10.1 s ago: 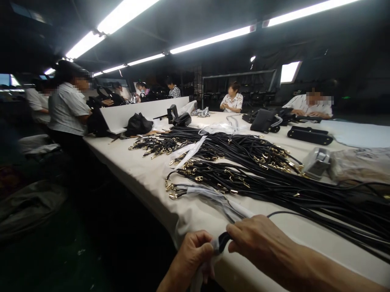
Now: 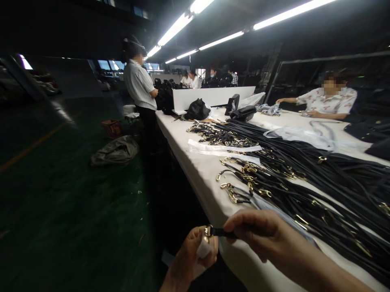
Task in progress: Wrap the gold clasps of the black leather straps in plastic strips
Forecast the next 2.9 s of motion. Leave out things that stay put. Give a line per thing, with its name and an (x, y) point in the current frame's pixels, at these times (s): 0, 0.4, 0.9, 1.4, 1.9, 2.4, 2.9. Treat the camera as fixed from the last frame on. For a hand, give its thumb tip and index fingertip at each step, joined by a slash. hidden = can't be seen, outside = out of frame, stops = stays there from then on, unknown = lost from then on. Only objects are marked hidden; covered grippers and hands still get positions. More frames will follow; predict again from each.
black leather strap with gold clasps: (222, 233) (232, 247) (263, 246) (272, 272) (292, 289) (315, 283) outside
translucent plastic sleeve strip: (203, 250) (225, 251) (222, 262) (250, 268) (273, 275) (271, 269) outside
left hand: (205, 229)/(207, 253) (232, 250)/(230, 258) (236, 258)/(234, 249) (262, 287)/(261, 248) outside/(281, 247) (279, 260)/(263, 265) outside/(325, 291)
right hand: (230, 231)/(226, 238) (247, 257)/(233, 250) (293, 252)/(298, 264) (294, 278)/(293, 284) (288, 288)/outside outside outside

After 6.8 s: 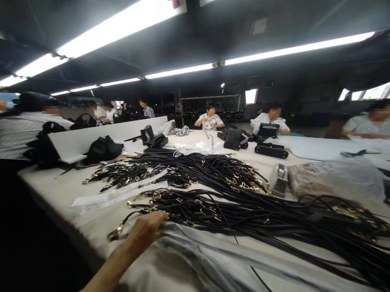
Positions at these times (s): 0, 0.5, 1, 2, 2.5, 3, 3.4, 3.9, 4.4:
black leather strap with gold clasps: hidden hidden hidden hidden hidden (167, 208) (100, 289) outside outside
translucent plastic sleeve strip: (116, 195) (116, 195) (124, 194) (118, 199) (100, 230) outside outside outside outside
left hand: (167, 232)/(166, 228) (161, 214)/(164, 215) (159, 186)/(160, 186) (145, 184)/(142, 188) unknown

